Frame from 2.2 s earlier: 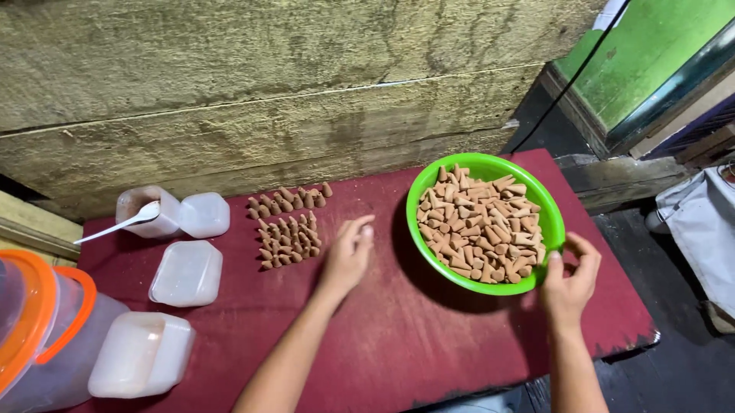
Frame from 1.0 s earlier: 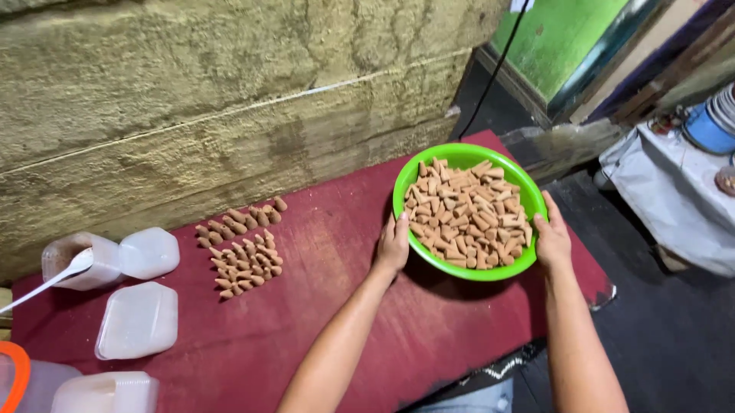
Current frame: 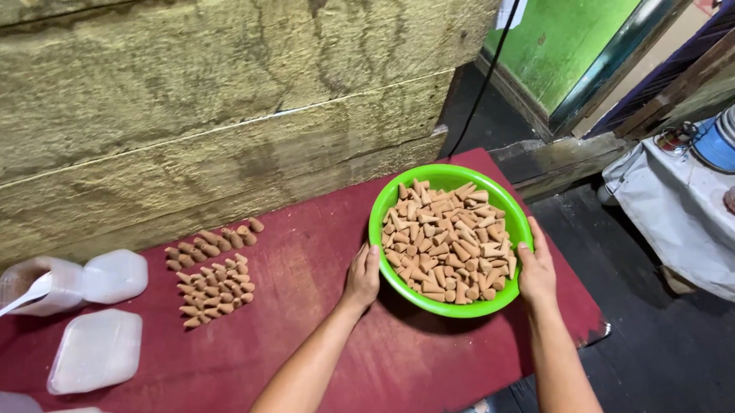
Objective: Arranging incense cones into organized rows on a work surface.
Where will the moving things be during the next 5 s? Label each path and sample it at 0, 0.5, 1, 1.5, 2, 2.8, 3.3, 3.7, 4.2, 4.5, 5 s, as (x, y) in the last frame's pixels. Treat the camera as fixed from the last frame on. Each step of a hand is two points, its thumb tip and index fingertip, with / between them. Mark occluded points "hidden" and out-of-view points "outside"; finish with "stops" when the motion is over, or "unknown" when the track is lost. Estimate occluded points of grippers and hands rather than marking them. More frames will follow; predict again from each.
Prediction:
left hand: (370, 247)/(383, 235) (372, 248)/(382, 235) (377, 239)/(370, 210) (414, 209)/(411, 201) (409, 211)/(412, 200) (408, 213)/(413, 203) (403, 212)/(407, 197) (405, 214)/(409, 204) (410, 209)/(410, 203) (411, 209)/(407, 206) (418, 198)/(413, 190)
right hand: (529, 245)/(539, 218) (527, 248)/(538, 219) (517, 245)/(522, 217) (433, 206)/(422, 192) (434, 212)/(421, 206) (447, 201)/(438, 186) (445, 205)/(432, 192) (443, 204)/(434, 195) (433, 203)/(434, 195) (439, 201)/(434, 185) (444, 200)/(443, 186)

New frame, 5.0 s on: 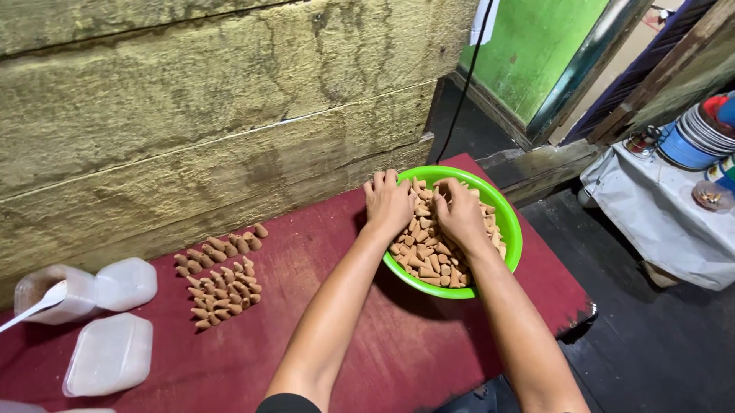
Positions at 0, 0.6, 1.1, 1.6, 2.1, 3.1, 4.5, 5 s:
small brown incense cone: hidden (409, 194) (298, 227) (266, 257) (274, 253) hidden (270, 258) (270, 258)
small brown incense cone: hidden (436, 194) (367, 202) (281, 251) (279, 251) hidden (280, 253) (280, 253)
small brown incense cone: hidden hidden hidden hidden hidden hidden (423, 215) (379, 231)
small brown incense cone: hidden hidden hidden hidden hidden hidden (467, 219) (451, 230)
left hand: (413, 198)/(407, 191) (411, 194)/(410, 190) (296, 226)/(296, 217) (264, 253)/(264, 250) (273, 252)/(270, 251) (275, 259)/(269, 264) (417, 221)/(425, 212) (384, 243)/(384, 220)
right hand: (436, 196)/(434, 184) (437, 195)/(438, 188) (368, 210)/(364, 201) (284, 252)/(283, 245) (284, 252)/(282, 246) (352, 290)/(355, 283) (471, 228)/(472, 219) (457, 229)/(450, 215)

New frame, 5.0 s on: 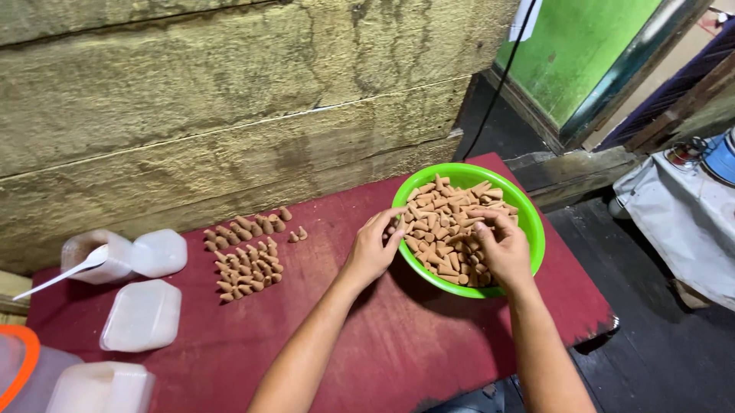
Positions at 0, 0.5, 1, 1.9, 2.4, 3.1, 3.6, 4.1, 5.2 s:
small brown incense cone: (401, 218) (323, 233) (314, 226) (310, 232) stops
small brown incense cone: (472, 224) (359, 233) (325, 226) (325, 229) (318, 230) stops
small brown incense cone: hidden hidden hidden hidden hidden (423, 207) (375, 211) (327, 215) (326, 227)
small brown incense cone: hidden hidden hidden hidden hidden hidden (426, 207) (340, 215) (337, 224)
left hand: (404, 231)/(406, 209) (326, 243)/(325, 227) (317, 230)/(315, 228) (312, 226)/(311, 218) (379, 216)/(386, 208) (420, 214)/(413, 209) (373, 211)/(375, 203) (325, 215)/(328, 209) (324, 237)/(323, 232)
right hand: (478, 223)/(472, 209) (359, 236)/(354, 228) (327, 229)/(326, 223) (327, 238)/(326, 228) (430, 273)/(428, 263) (441, 226)/(445, 219) (419, 215)/(419, 203) (342, 223)/(338, 214) (334, 232)/(336, 221)

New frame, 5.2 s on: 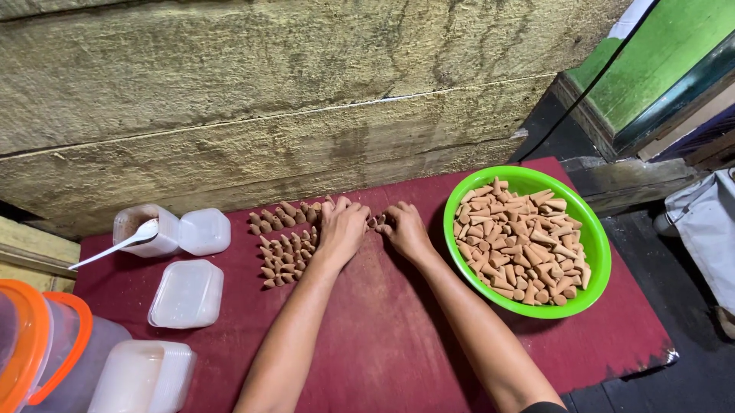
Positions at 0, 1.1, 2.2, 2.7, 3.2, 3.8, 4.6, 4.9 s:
green plastic bowl of incense cones: (527, 242) (527, 242) (527, 242) (527, 242) (518, 242) (515, 246) (512, 245) (529, 248)
left hand: (366, 231)/(366, 225) (339, 215)/(328, 227) (465, 262)/(484, 236) (521, 292)/(528, 255) (536, 223)/(533, 212) (528, 268)/(517, 263) (527, 256)/(533, 241) (479, 206)/(481, 186)
right hand: (378, 227)/(381, 215) (397, 256)/(404, 262) (495, 218)/(500, 195) (599, 232)/(603, 217) (577, 242)/(584, 222) stops

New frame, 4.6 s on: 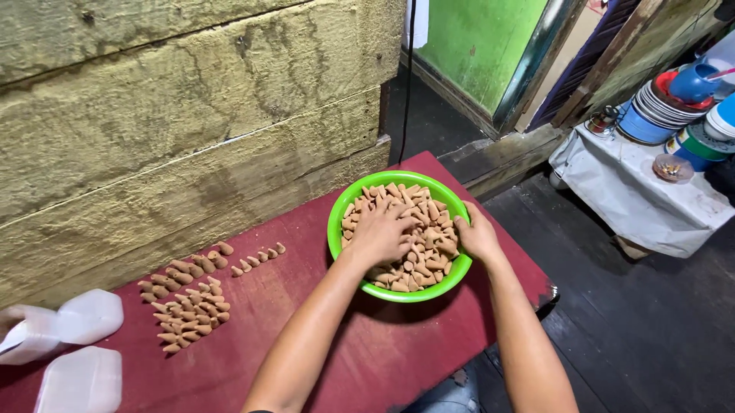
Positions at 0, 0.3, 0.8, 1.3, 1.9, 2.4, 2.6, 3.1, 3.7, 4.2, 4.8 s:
green plastic bowl of incense cones: (400, 236) (405, 235) (393, 231) (377, 230) stops
left hand: (410, 243)/(413, 228) (356, 210)/(353, 192) (326, 214)/(327, 202) (315, 224)/(318, 198) (335, 229)/(349, 214) (328, 235)/(347, 219) (329, 235)/(347, 218) (380, 228)/(368, 208) (405, 239)/(410, 217) (377, 244)/(385, 246) (409, 226)/(404, 212)
right hand: (454, 217)/(457, 200) (450, 214)/(454, 200) (446, 208)/(446, 193) (435, 209)/(435, 186) (385, 244)/(375, 239) (387, 253)/(387, 239) (382, 239)/(387, 234) (427, 202)/(420, 195) stops

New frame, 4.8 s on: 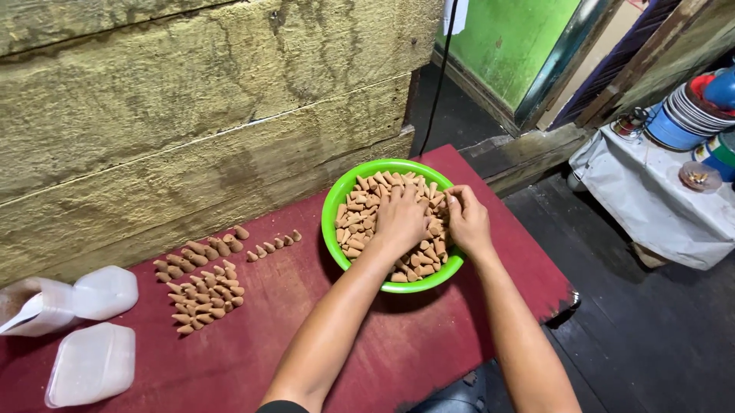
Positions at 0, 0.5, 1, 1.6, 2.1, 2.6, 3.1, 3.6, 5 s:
small brown incense cone: hidden (417, 213) (273, 302) (250, 306) (254, 259) (258, 257) (254, 263) stops
small brown incense cone: hidden (449, 195) (416, 217) (291, 281) (267, 257) (270, 255) (265, 258) stops
left hand: (428, 222)/(423, 207) (420, 219)/(416, 218) (274, 305)/(273, 301) (258, 310)/(257, 305) (255, 265)/(251, 264) (260, 263)/(254, 261) (248, 270)/(242, 263) (190, 313)/(196, 315) (378, 209)/(380, 202)
right hand: (453, 197)/(446, 191) (450, 197)/(447, 189) (423, 218)/(421, 211) (291, 289)/(291, 283) (272, 255)/(270, 250) (275, 256)/(272, 250) (278, 267)/(271, 259) (338, 294)/(343, 299) (441, 212)/(433, 198)

